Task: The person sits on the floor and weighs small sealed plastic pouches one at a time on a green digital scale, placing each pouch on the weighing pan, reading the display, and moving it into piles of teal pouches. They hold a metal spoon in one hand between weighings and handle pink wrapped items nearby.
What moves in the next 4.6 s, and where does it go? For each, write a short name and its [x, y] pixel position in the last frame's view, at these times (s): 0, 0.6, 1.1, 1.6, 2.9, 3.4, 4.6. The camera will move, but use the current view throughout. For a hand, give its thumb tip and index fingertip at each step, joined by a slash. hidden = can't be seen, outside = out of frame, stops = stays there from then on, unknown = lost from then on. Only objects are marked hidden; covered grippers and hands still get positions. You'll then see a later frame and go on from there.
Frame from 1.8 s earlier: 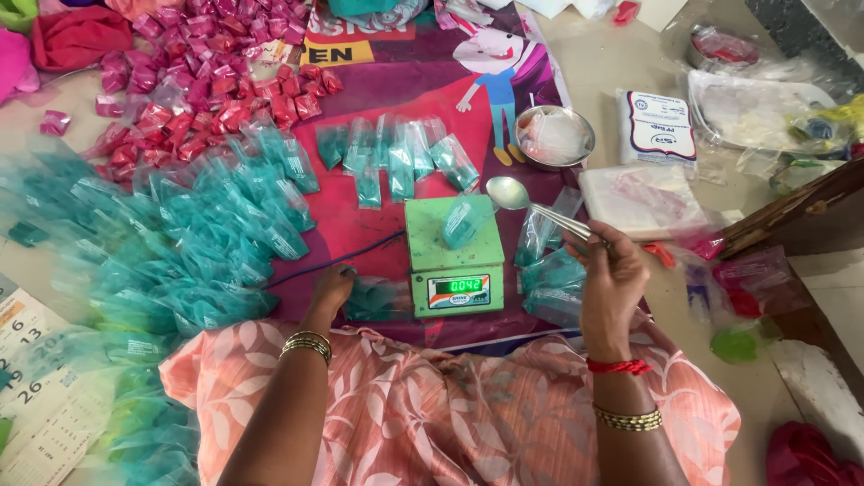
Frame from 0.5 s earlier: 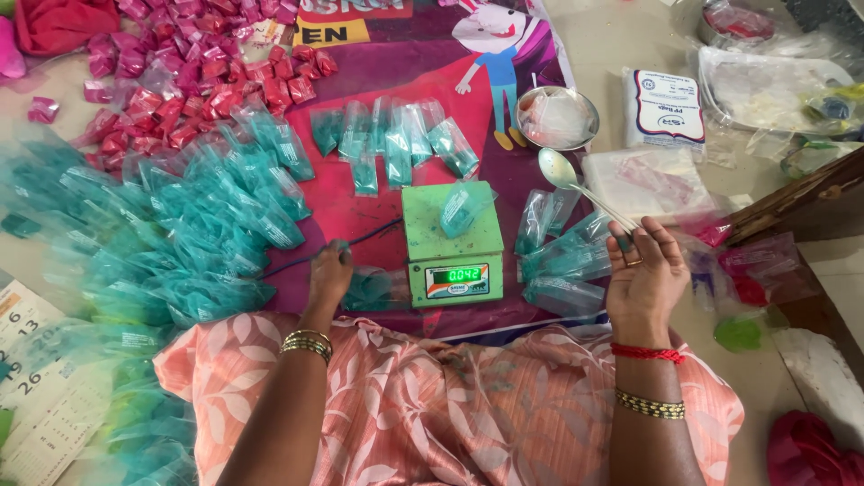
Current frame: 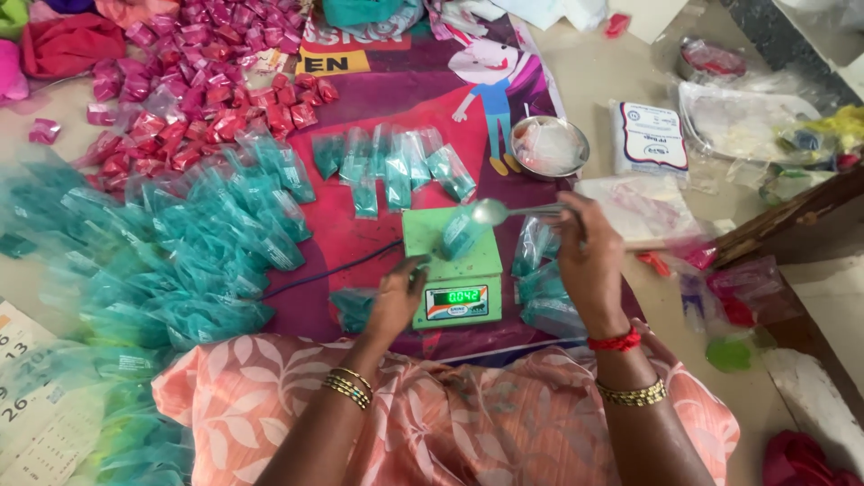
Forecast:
metal spoons held as a bunch: [524, 211] [480, 221] [527, 221] [595, 231] [581, 235] [584, 228] [594, 235]
clear pouch of teal powder: [462, 232] [453, 244] [458, 234] [485, 225] hidden hidden hidden
clear pouch of teal powder: [365, 196] [365, 196] [365, 196] [365, 196] [374, 202] [351, 148] [363, 225]
left hand: [423, 271]/[423, 258] [449, 284]/[447, 262] [446, 276]/[444, 254] [486, 237]/[489, 231] [388, 171]/[378, 161] [370, 166]/[368, 154] [369, 225]/[365, 215]
right hand: [567, 217]/[563, 199] [504, 213]/[496, 201] [584, 225]/[581, 216] [649, 253]/[647, 245] [642, 253]/[640, 247] [643, 249]/[639, 246] [653, 255]/[651, 253]

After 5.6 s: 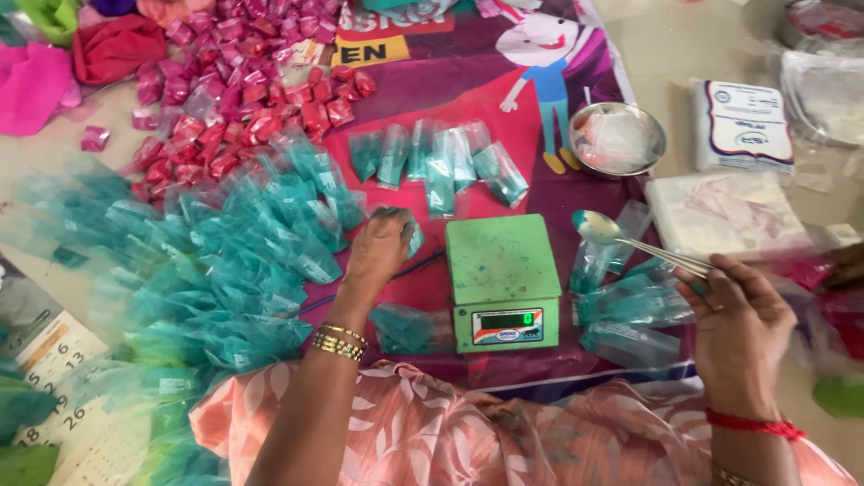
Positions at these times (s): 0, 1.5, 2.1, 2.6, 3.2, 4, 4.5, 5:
metal spoons held as a bunch: [640, 246] [530, 209] [578, 222] [649, 273] [658, 266] [632, 304] [630, 338] [626, 298]
clear pouch of teal powder: [409, 235] [487, 235] [487, 235] [487, 235] [489, 225] hidden hidden hidden
clear pouch of teal powder: [393, 157] [393, 157] [393, 157] [393, 157] [393, 157] [393, 138] [390, 169] [395, 150]
left hand: [413, 228]/[409, 223] [384, 271]/[385, 265] [376, 266]/[377, 262] [419, 257]/[416, 242] [474, 205]/[480, 199] [402, 133]/[403, 128] [395, 135]/[397, 132] [389, 154]/[396, 131]
right hand: [719, 274]/[715, 262] [582, 216]/[571, 200] [647, 254]/[645, 241] [719, 326]/[721, 312] [727, 312]/[726, 305] [715, 340]/[704, 329] [716, 375]/[701, 354] [700, 337]/[695, 327]

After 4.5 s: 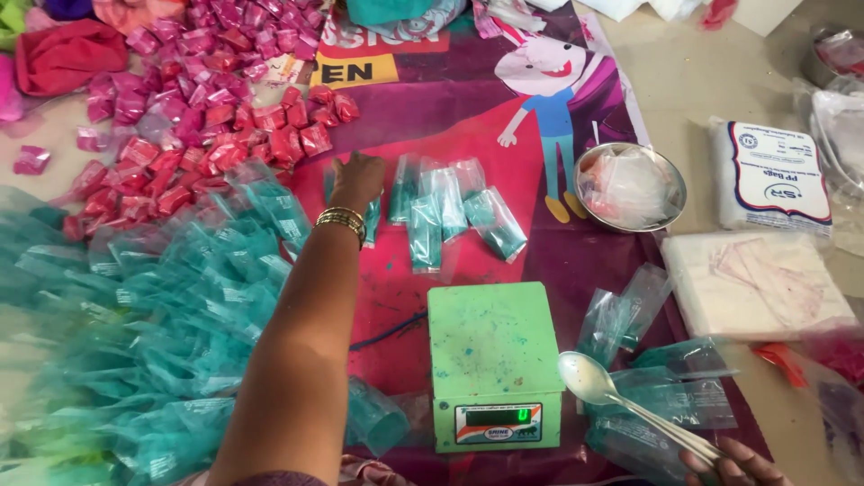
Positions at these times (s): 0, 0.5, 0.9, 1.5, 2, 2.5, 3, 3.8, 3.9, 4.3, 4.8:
metal spoons held as a bunch: [637, 410] [638, 391] [639, 397] [650, 402] [654, 407] [652, 405] [660, 399] [653, 435] [650, 426] [633, 400] [630, 395]
clear pouch of teal powder: [369, 213] [363, 215] [376, 299] [372, 309] [385, 309] [477, 325] [512, 342] stops
clear pouch of teal powder: [331, 184] [331, 184] [331, 184] [331, 184] [331, 184] [331, 184] [331, 184] [357, 202] [368, 209] [389, 252] [388, 254]
left hand: [375, 175]/[377, 170] [357, 217]/[367, 189] [383, 291]/[374, 277] [384, 299]/[374, 291] [399, 305]/[387, 300] [474, 300]/[472, 295] [471, 254]/[463, 255] [361, 225]/[334, 219] [365, 236]/[347, 232] [390, 277]/[368, 264] [392, 226]/[390, 219]
right hand: [738, 466]/[720, 439] [731, 454]/[723, 439] [728, 457]/[721, 443] [749, 466]/[741, 451] [751, 471]/[745, 458] [746, 469]/[741, 449] [757, 468]/[754, 446] [752, 464]/[713, 470] [747, 462]/[717, 456] [733, 461]/[723, 438] [726, 453]/[718, 432]

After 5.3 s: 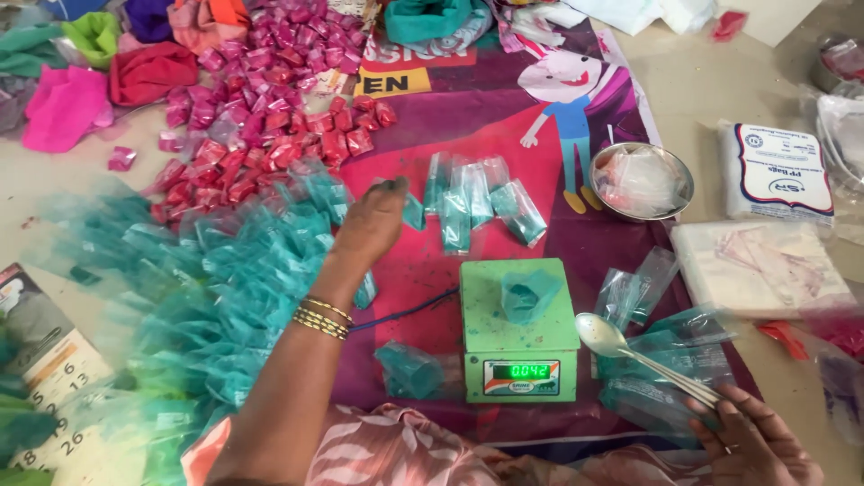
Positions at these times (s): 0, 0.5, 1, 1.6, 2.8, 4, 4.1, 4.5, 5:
metal spoons held as a bunch: [644, 360] [643, 366] [654, 362] [664, 355] [542, 295] [524, 297] [523, 298] [530, 295] [570, 275]
clear pouch of teal powder: [410, 209] [411, 260] [424, 263] hidden [426, 219] stops
left hand: [400, 205]/[400, 196] [412, 247]/[405, 243] [431, 261]/[424, 257] [443, 258]/[440, 251] [339, 322]/[338, 316] [341, 329]/[342, 327] stops
right hand: [734, 410]/[725, 399] [738, 420]/[732, 402] [748, 418]/[740, 397] [753, 410]/[746, 392] [582, 289]/[570, 271] [551, 281]/[536, 265] [552, 281]/[538, 265] [568, 278]/[555, 263] [631, 272]/[621, 259]

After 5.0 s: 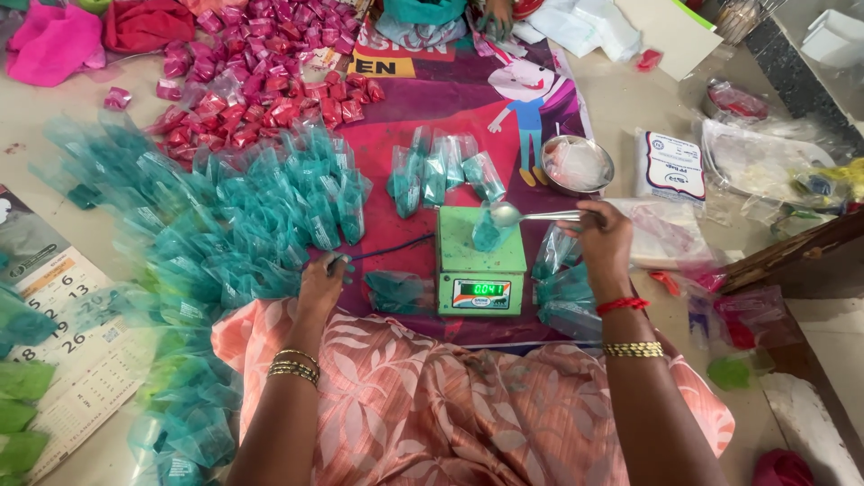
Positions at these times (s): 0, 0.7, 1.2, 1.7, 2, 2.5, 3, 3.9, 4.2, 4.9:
metal spoons held as a bunch: [540, 216] [527, 314] [448, 296] [485, 284] [626, 266] [639, 275] [650, 278] [651, 284] [645, 281] [630, 283]
clear pouch of teal powder: [490, 229] [490, 229] [490, 229] [490, 229] [490, 229] [504, 219] [381, 235] [362, 238] [358, 226] hidden
left hand: [346, 259]/[345, 261] [346, 259]/[343, 261] [347, 261]/[344, 263] [352, 260]/[348, 263] [355, 258]/[352, 260] [528, 230]/[519, 214] [360, 233]/[355, 225] [350, 233]/[349, 234] [383, 260]/[380, 259] [413, 217]/[411, 211]
right hand: [583, 213]/[576, 205] [569, 326]/[563, 317] [476, 306]/[473, 297] [527, 306]/[523, 296] [674, 312]/[672, 304] [690, 322]/[689, 312] [698, 322]/[698, 317] [699, 327]/[700, 322] [693, 326]/[696, 321] [682, 323]/[683, 319]

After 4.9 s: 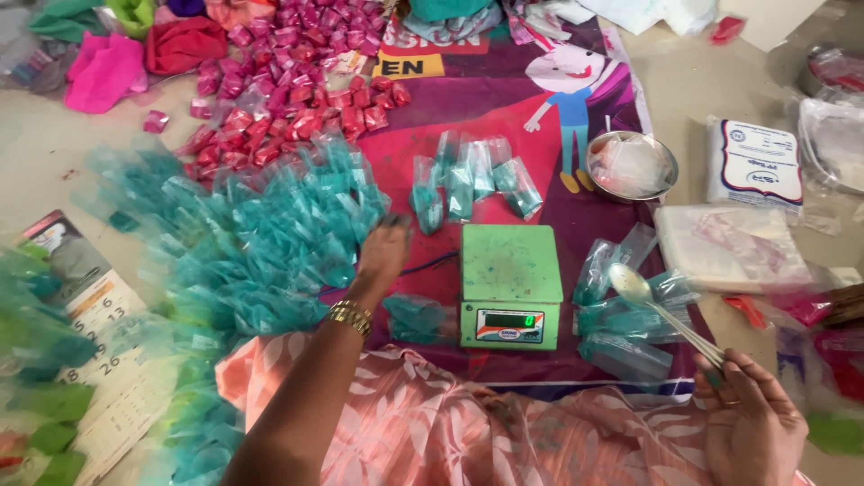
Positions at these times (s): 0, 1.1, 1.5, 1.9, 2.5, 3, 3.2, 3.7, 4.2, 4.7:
metal spoons held as a bunch: [664, 315] [657, 318] [656, 318] [652, 316] [662, 320] [666, 327] [666, 332] [665, 331] [646, 328] [652, 334]
clear pouch of teal powder: [428, 207] [423, 215] [423, 242] [481, 244] [498, 252] [498, 252] [498, 252] [498, 252] [493, 264] [458, 233]
left hand: [405, 232]/[403, 225] [416, 198]/[417, 200] [422, 238]/[420, 234] [480, 231]/[476, 229] [416, 280]/[418, 272] [379, 299]/[386, 300] [384, 302]/[391, 305] [389, 306]/[397, 310] [480, 279]/[470, 241] [448, 236]/[442, 227]
right hand: [736, 372]/[737, 368] [733, 374]/[728, 360] [728, 373]/[723, 360] [723, 368]/[719, 355] [734, 378]/[729, 366] [737, 388]/[735, 376] [742, 393]/[738, 381] [740, 393]/[736, 380] [721, 387]/[717, 372] [723, 389]/[719, 377]

